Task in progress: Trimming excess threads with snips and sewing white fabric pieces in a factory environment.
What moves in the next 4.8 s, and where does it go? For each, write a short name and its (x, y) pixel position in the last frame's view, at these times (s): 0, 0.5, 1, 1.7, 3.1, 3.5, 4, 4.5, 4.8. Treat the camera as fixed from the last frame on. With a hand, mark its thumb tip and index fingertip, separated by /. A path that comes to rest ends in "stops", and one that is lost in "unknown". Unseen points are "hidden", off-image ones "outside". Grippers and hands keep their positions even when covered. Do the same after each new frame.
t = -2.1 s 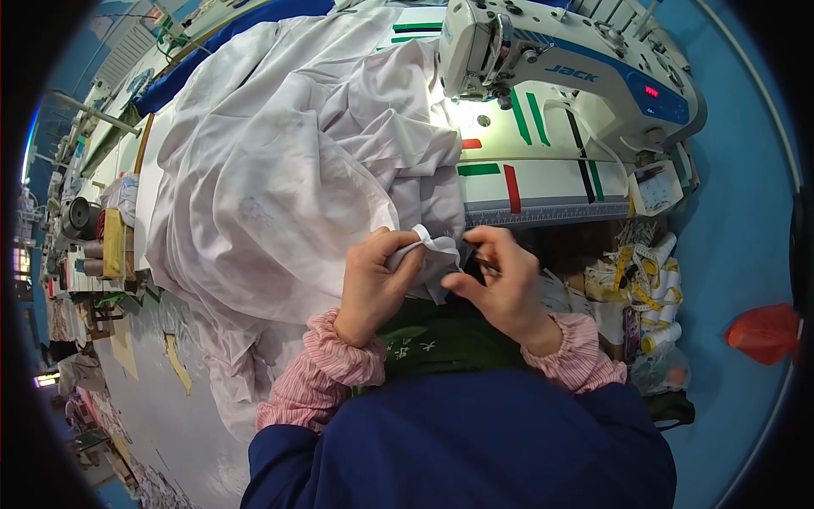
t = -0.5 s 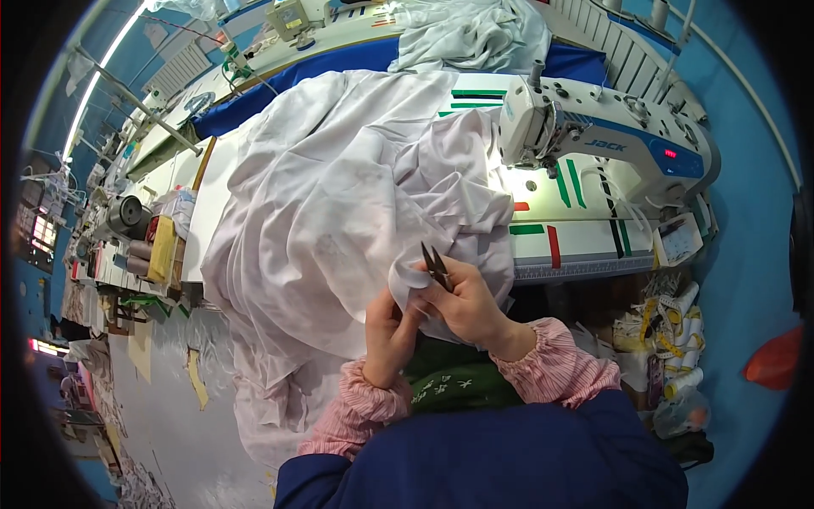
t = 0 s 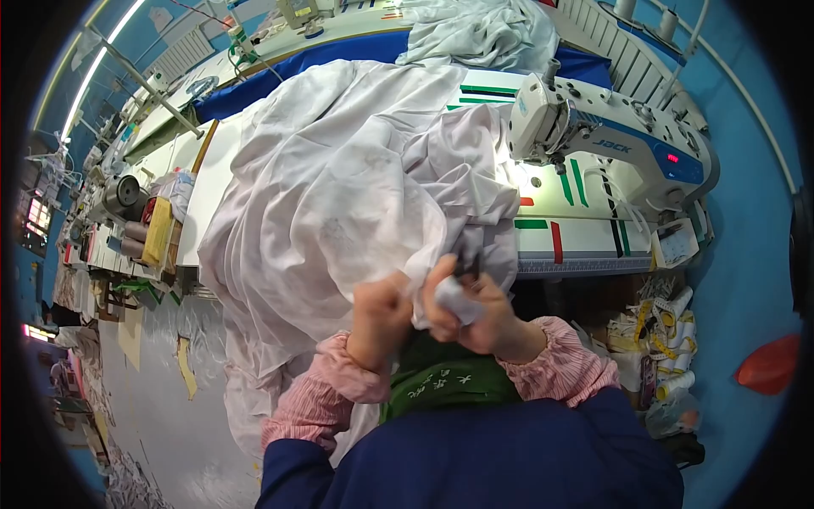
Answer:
pale pinkish-white garment: (356, 197) (350, 213) (364, 208) (353, 195) (350, 209) (338, 225) (354, 202) (359, 206) (356, 255)
black thread snips: (467, 267) hidden hidden hidden hidden hidden (481, 239) (627, 235) (672, 235)
left hand: (398, 291)/(403, 295) (124, 265)/(122, 270) (378, 315)/(379, 297) (248, 295)/(245, 286) (226, 287)/(223, 282) (117, 223)/(118, 223) (412, 240)/(419, 209) (231, 247)/(234, 234) (116, 204)/(116, 212)
right hand: (450, 298)/(434, 291) (671, 229)/(663, 230) (485, 331)/(496, 304) (545, 274)/(546, 277) (565, 278)/(564, 287) (681, 243)/(674, 253) (461, 254)/(488, 216) (581, 246)/(576, 261) (667, 234)/(662, 244)

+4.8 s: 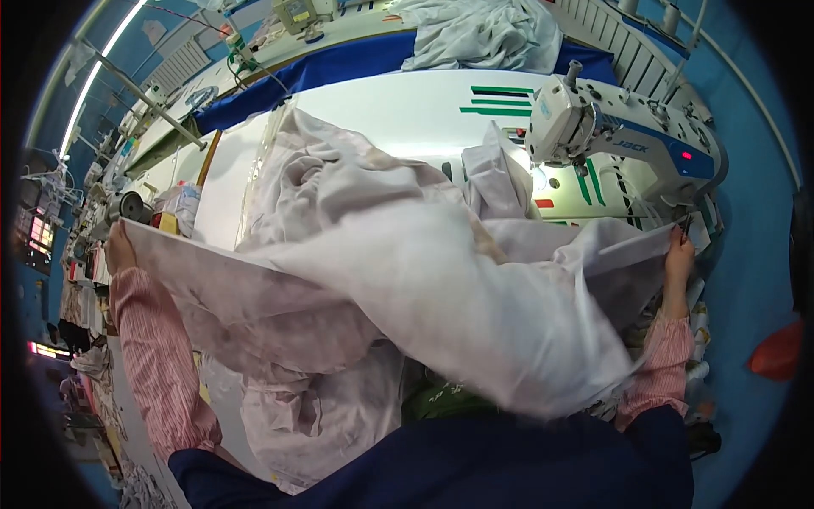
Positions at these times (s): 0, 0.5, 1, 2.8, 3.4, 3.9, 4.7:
pale pinkish-white garment: (382, 267) (378, 241) (385, 295) (409, 299) (426, 297) (422, 307) (398, 288)
black thread snips: (684, 229) (682, 232) (681, 236) (626, 221) (554, 237) (472, 253) (493, 279)
left hand: (119, 222)/(120, 229) (105, 221)/(108, 227) (274, 273)/(259, 243) (246, 259)/(246, 263) (433, 249)/(427, 236) (431, 274)/(416, 266) (447, 286)/(445, 284)
right hand: (680, 229)/(675, 238) (685, 226)/(682, 237) (671, 234)/(670, 246) (609, 211)/(608, 224) (556, 228)/(564, 210) (457, 264)/(462, 269) (477, 279)/(482, 288)

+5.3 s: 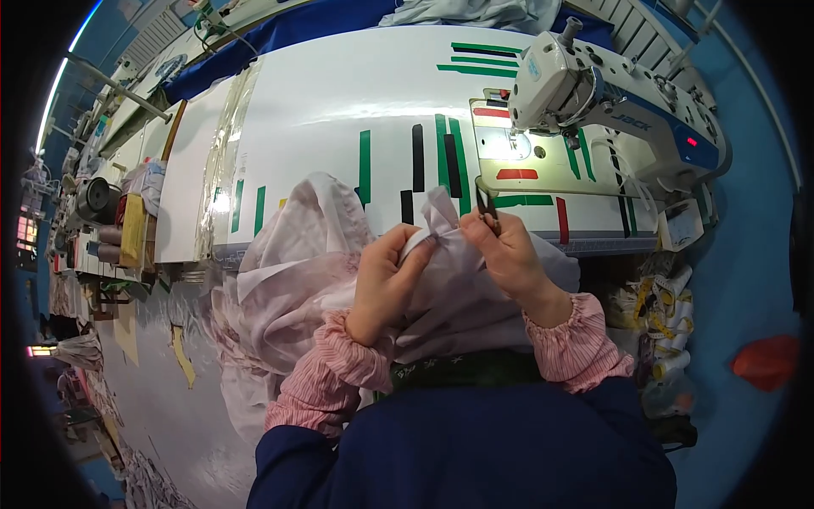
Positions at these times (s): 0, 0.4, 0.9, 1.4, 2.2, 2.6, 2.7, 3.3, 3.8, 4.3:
pale pinkish-white garment: (369, 280) (372, 280) (370, 278) (370, 276) (372, 281) (366, 284) (367, 284) (368, 290) (376, 287) (395, 287)
black thread snips: (487, 210) (446, 252) (444, 243) (443, 241) (445, 237) (445, 234) (446, 235) (475, 205) (476, 231) (507, 209)
white fabric strip: (415, 241) (402, 230) (403, 236) (403, 235) (407, 239) (414, 238) (416, 240) (455, 259) (412, 255) (399, 228)
left hand: (426, 241)/(427, 246) (419, 233)/(423, 237) (423, 237)/(424, 237) (424, 238)/(424, 241) (432, 243)/(432, 248) (433, 240)/(433, 247) (435, 239)/(434, 247) (462, 270)/(460, 262) (429, 260)/(430, 253) (417, 227)/(421, 237)
right hand: (468, 217)/(464, 234) (472, 249)/(444, 282) (465, 240)/(441, 275) (464, 240)/(442, 275) (465, 234)/(451, 275) (465, 238)/(460, 269) (466, 237)/(460, 270) (496, 219)/(474, 247) (450, 254)/(447, 249) (482, 214)/(488, 238)

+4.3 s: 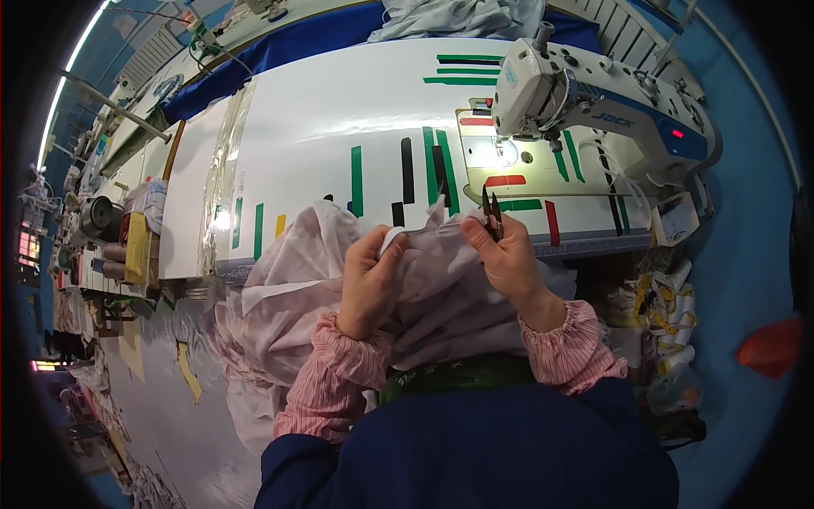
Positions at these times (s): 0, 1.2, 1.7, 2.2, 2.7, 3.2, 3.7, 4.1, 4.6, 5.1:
pale pinkish-white garment: (388, 295) (462, 306) (474, 298) (450, 290) (433, 293) (432, 291) (434, 288) (436, 287) (437, 289) (446, 293)
black thread snips: (492, 215) (539, 265) (603, 202) (561, 221) (497, 251) (485, 241) (485, 236) (487, 238) (487, 234) (542, 229)
left hand: (406, 238)/(411, 246) (524, 257)/(527, 213) (469, 243)/(470, 242) (452, 226)/(453, 223) (461, 226)/(462, 226) (466, 227)/(467, 229) (467, 229)/(469, 225) (468, 231)/(466, 225) (474, 230)/(471, 226) (471, 243)/(474, 234)
right hand: (467, 222)/(476, 244) (519, 268)/(510, 267) (601, 204)/(610, 203) (590, 129)/(593, 123) (516, 248)/(491, 272) (499, 237)/(482, 267) (499, 235)/(484, 264) (502, 237)/(486, 267) (501, 238)/(493, 260) (532, 229)/(523, 207)

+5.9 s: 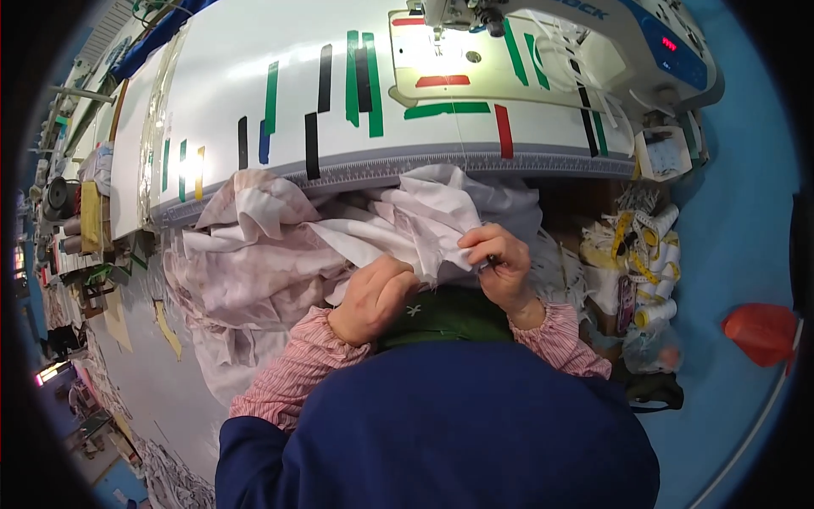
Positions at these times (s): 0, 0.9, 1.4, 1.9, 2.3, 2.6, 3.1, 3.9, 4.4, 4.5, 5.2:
pale pinkish-white garment: (350, 244) (343, 256) (333, 256) (335, 257) (338, 257) (337, 255) (336, 253) (329, 255) (331, 255) (321, 255) (338, 254)
black thread snips: (485, 263) (469, 308) (475, 256) (464, 243) (446, 260) (430, 274) (426, 267) (482, 254) (478, 290) (478, 291) (427, 272)
left hand: (412, 286)/(414, 277) (414, 301)/(419, 303) (399, 303)/(405, 299) (390, 286)/(397, 269) (394, 285)/(401, 268) (398, 289)/(403, 275) (406, 296)/(410, 283) (360, 308)/(364, 304) (363, 295)/(353, 282) (387, 285)/(369, 274) (400, 264)/(401, 269)
right hand: (469, 252)/(473, 256) (444, 317)/(456, 259) (434, 270)/(439, 268) (452, 245)/(450, 238) (438, 301)/(436, 317) (444, 278)/(438, 298) (431, 275)/(432, 285) (461, 249)/(475, 255) (452, 284)/(463, 281) (453, 286)/(463, 283) (441, 274)/(434, 295)

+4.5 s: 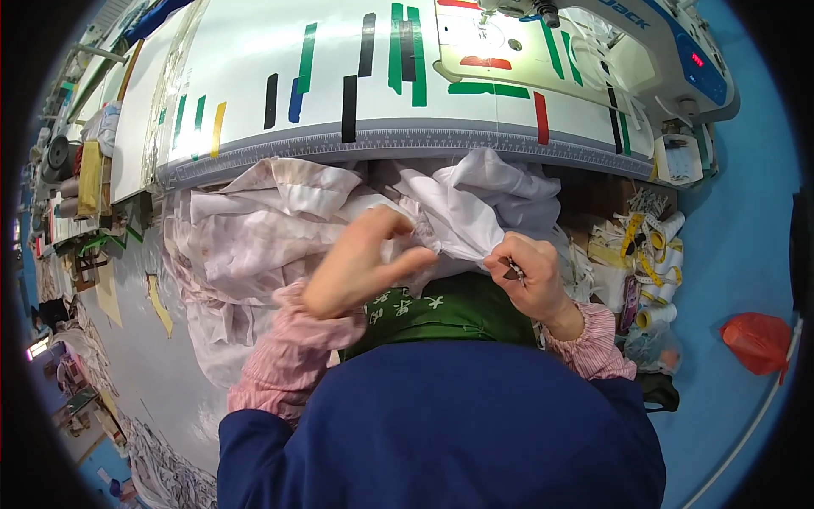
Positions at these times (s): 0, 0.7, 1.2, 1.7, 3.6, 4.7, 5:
pale pinkish-white garment: (350, 223) (366, 224) (365, 223) (361, 223) (338, 235) (346, 230) (349, 231)
black thread snips: (513, 270) (458, 250) (452, 244) (461, 239) (459, 247) (453, 248) (452, 248)
left hand: (417, 259)/(397, 248) (431, 238)/(430, 245) (430, 247)/(435, 242) (423, 253)/(415, 258) (404, 259)/(399, 255) (420, 235)/(420, 235) (424, 240)/(422, 236)
right hand: (488, 263)/(497, 261) (474, 251)/(461, 274) (468, 245)/(461, 268) (446, 248)/(464, 237) (436, 260)/(443, 256) (476, 224)/(477, 224) (469, 240)/(443, 273)

